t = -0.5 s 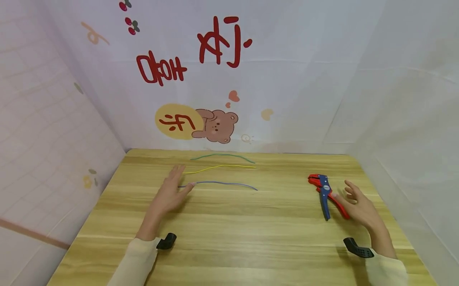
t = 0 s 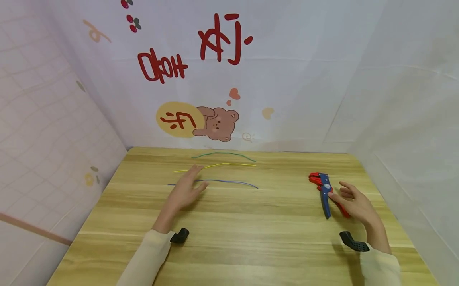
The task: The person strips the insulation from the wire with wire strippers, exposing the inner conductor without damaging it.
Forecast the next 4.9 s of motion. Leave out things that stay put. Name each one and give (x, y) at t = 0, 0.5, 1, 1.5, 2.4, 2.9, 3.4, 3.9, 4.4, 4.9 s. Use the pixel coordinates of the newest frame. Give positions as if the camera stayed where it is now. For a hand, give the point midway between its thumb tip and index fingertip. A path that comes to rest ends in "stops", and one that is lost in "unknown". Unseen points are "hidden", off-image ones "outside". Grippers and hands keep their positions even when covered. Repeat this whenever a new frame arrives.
blue wire: (214, 180) (214, 180) (214, 180) (214, 180) (214, 183) (212, 185) (210, 187) (207, 189) stops
left hand: (205, 176) (211, 175) (216, 173) (224, 181) (226, 186) (225, 187) (223, 188) (220, 189) (218, 190) (223, 185)
right hand: (338, 189) (336, 192) (333, 192) (329, 196) (329, 200) (329, 201) (326, 207) (323, 204) (316, 199) (312, 193)

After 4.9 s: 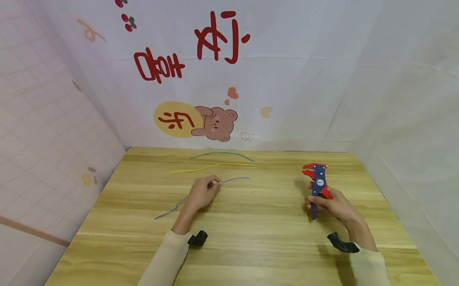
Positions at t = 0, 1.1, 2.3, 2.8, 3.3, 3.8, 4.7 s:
red and blue wire stripper: (319, 184) (301, 176) (295, 169) (287, 173) (284, 173) (281, 174) (277, 176)
blue wire: (203, 189) (206, 180) (208, 170) stops
left hand: (221, 185) (226, 177) (230, 168) stops
right hand: (311, 193) (293, 186) (284, 182) (277, 185) (272, 183) (270, 185) (266, 188)

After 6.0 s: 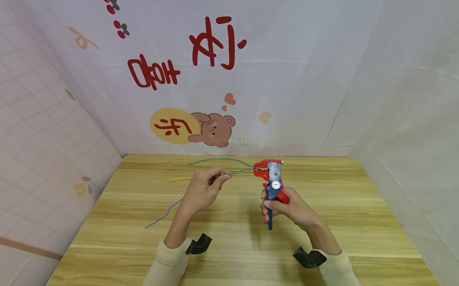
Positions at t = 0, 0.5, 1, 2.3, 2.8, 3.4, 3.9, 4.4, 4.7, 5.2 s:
red and blue wire stripper: (275, 186) (276, 186) (275, 187) (277, 186) (277, 186) (277, 186) (273, 187) (270, 189) (269, 190) (267, 191)
right hand: (264, 203) (265, 203) (265, 204) (266, 205) (267, 204) (267, 204) (264, 206) (257, 209) (256, 206) (253, 207)

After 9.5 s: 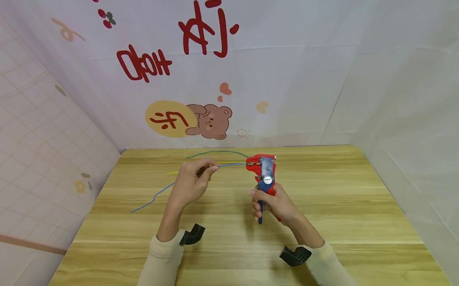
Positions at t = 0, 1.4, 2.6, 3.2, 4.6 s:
red and blue wire stripper: (267, 180) (264, 179) (262, 179) (262, 180) (307, 161)
blue wire: (190, 176) (190, 176) (189, 177) (189, 177) (147, 181)
left hand: (218, 171) (222, 170) (215, 169) (213, 170) (175, 166)
right hand: (253, 199) (254, 198) (253, 199) (252, 200) (289, 176)

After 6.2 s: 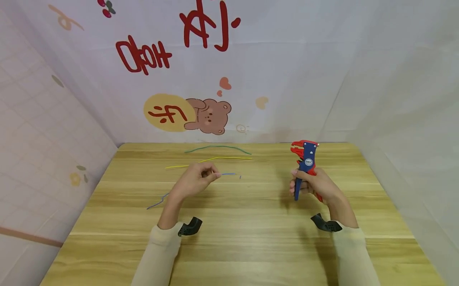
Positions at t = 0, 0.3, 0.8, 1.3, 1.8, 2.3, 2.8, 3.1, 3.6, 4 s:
blue wire: (190, 182) (195, 185) (200, 191) (203, 195) stops
left hand: (219, 178) (226, 183) (232, 191) (235, 195) (234, 189) (226, 166) (224, 156) (225, 159) (223, 162) (222, 164)
right hand: (293, 174) (297, 174) (298, 175) (297, 178) (297, 179) (297, 181) stops

